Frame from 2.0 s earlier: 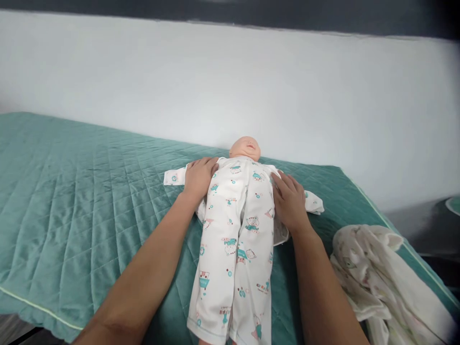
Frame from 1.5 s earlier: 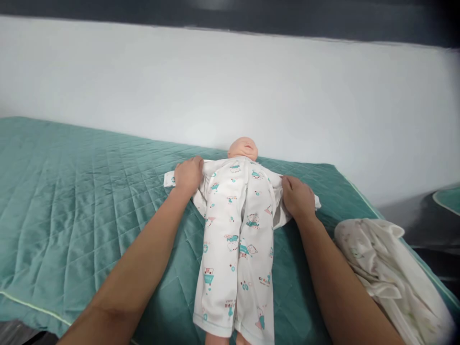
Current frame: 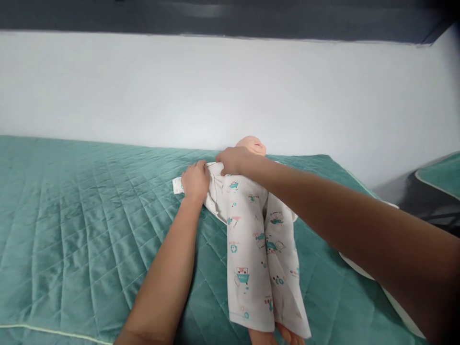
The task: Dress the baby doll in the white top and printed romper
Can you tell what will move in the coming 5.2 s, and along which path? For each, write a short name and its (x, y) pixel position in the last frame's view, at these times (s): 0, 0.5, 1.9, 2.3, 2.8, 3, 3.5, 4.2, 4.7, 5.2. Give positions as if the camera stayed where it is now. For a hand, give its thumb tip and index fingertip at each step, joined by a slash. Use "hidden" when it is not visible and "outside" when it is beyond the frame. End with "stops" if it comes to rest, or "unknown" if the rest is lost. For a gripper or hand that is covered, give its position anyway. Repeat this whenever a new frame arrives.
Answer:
baby doll: (253, 187) (261, 183) (253, 178) (253, 178) (253, 178) (250, 180) (242, 176) (237, 176) (227, 171) (230, 174)
teal-printed baby top: (216, 194) (219, 196) (220, 207) (214, 209) (280, 194) (282, 191) (282, 197) (285, 196) (284, 194) (294, 195)
left hand: (204, 165)/(207, 164) (197, 170)/(201, 166) (215, 172)/(217, 161) (209, 172)/(209, 162) (250, 161)/(256, 159) (272, 168)/(271, 171) (278, 176)/(277, 172) (277, 174)/(277, 167) (266, 166)/(268, 157) (274, 172)/(274, 164)
right hand: (224, 174)/(220, 166) (239, 160)/(233, 156) (286, 177)/(280, 175) (272, 169)/(264, 171) (289, 179)/(283, 171) (293, 179)/(285, 172) (292, 177)/(286, 171) (298, 175)/(292, 173) (302, 172)/(298, 172) (312, 175)/(319, 166)

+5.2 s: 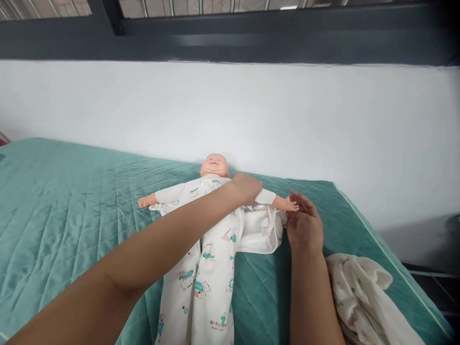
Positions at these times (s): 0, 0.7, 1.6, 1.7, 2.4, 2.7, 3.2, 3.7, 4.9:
baby doll: (209, 194) (215, 202) stops
teal-printed baby pants: (201, 268) (205, 249) (197, 269) (196, 271) (193, 288) (191, 296) (193, 281) (193, 292) (200, 286)
left hand: (251, 199)/(255, 190) (206, 197)/(203, 179) (206, 189)/(214, 181) (204, 193)/(213, 184) (189, 225)/(202, 210) (190, 225)/(202, 209) (194, 209)/(203, 195) (181, 246)/(195, 228) (176, 238)/(181, 216)
right hand: (292, 209)/(302, 199) (222, 199)/(228, 183) (220, 199)/(229, 182) (219, 201)/(228, 183) (221, 231)/(216, 212) (218, 254)/(211, 233) (220, 236)/(231, 208) (221, 237)/(229, 210) (239, 262)/(243, 238)

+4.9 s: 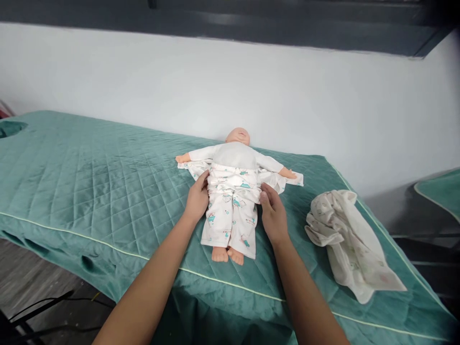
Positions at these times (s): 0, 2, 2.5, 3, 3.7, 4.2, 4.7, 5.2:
teal-printed baby pants: (232, 209) (237, 200) (236, 198) (234, 201) (233, 208) (232, 210) stops
right hand: (261, 191)/(261, 183) (264, 195)/(261, 183) (265, 186)/(256, 176) (261, 202)/(254, 198) (257, 200)/(252, 190) (254, 220)/(256, 225) (241, 217)/(247, 210) (245, 214)/(247, 207)

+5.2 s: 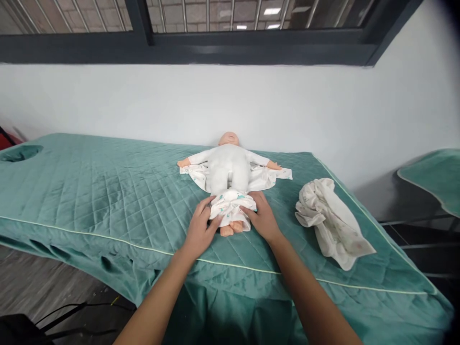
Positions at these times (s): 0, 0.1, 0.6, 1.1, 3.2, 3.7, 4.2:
baby doll: (229, 165) (229, 165) (229, 165) (229, 165) (232, 165) (180, 150) (154, 152)
teal-printed baby pants: (231, 208) (231, 209) (230, 212) (223, 223) (184, 218) stops
left hand: (220, 217)/(219, 213) (228, 234)/(220, 207) (227, 229)/(217, 207) (207, 228)/(204, 220) unknown
right hand: (241, 205)/(243, 200) (242, 205)/(242, 201) (232, 232)/(237, 218) (245, 235)/(244, 232) (234, 137)/(242, 141) (193, 130)/(200, 136) (174, 137)/(182, 136)

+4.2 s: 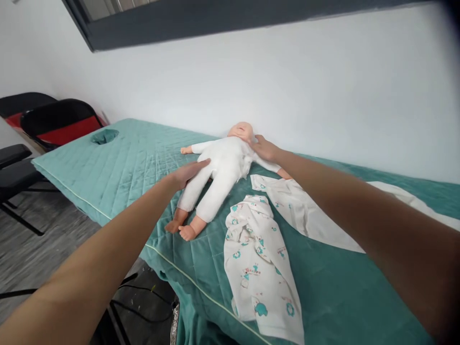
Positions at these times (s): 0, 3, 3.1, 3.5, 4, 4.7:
teal-printed baby top: (313, 213) outside outside outside hidden hidden
teal-printed baby pants: (260, 264) outside outside outside hidden hidden
white baby top: (410, 199) (410, 199) (410, 199) (410, 199) outside (360, 282)
left hand: (210, 158)/(210, 169) outside outside outside outside (417, 270)/(386, 239)
right hand: (247, 140)/(253, 138) (366, 342)/(341, 297) outside/(344, 301) outside unknown

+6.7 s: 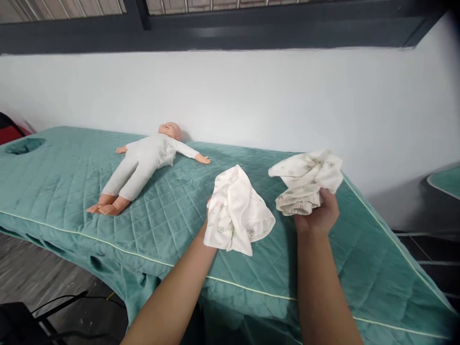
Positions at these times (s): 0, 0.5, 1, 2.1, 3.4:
white baby top: hidden hidden (236, 216) (244, 234) (225, 214)
cream printed romper: (308, 180) (318, 205) (328, 226) (347, 239) (347, 239)

